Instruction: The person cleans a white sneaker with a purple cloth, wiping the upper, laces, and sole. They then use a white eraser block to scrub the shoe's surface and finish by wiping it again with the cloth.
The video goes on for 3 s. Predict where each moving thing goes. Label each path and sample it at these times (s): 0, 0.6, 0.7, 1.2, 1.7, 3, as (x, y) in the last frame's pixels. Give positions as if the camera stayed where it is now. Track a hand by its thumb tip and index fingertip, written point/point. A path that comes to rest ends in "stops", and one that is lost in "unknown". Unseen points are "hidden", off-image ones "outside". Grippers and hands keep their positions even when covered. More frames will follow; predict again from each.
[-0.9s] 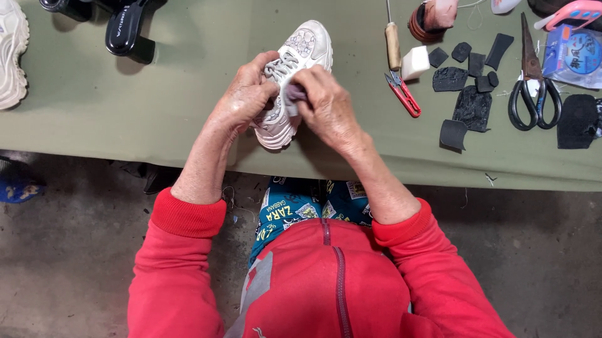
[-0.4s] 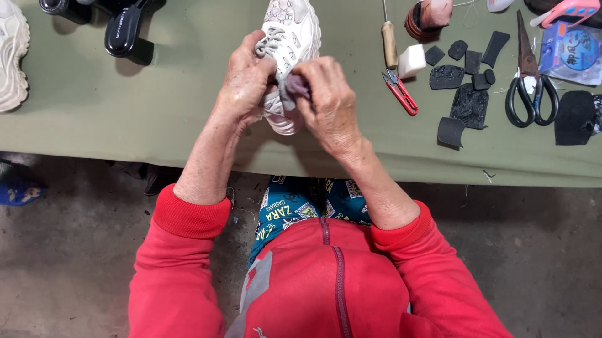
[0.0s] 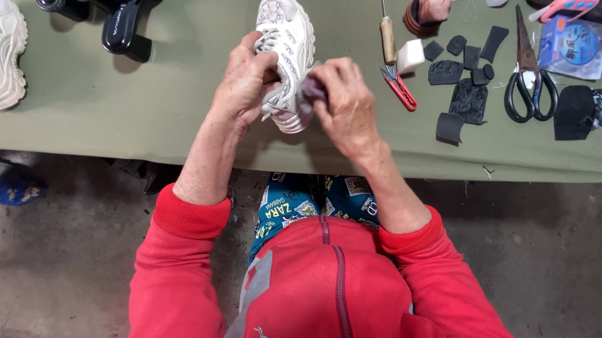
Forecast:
white sneaker: (287, 58) (279, 51) (280, 51) (279, 56) (274, 54) (285, 61)
purple cloth: (311, 90) (317, 93) (307, 97) (300, 105) (309, 100) (341, 86)
left hand: (276, 61)/(268, 32) (268, 39)/(251, 23) (272, 38)/(251, 23) (272, 35)/(249, 28) (265, 30)/(252, 29) (268, 58)/(259, 35)
right hand: (323, 99)/(316, 74) (315, 95)/(325, 76) (310, 101)/(315, 85) (295, 105)/(311, 98) (304, 97)/(321, 97) (331, 88)/(346, 76)

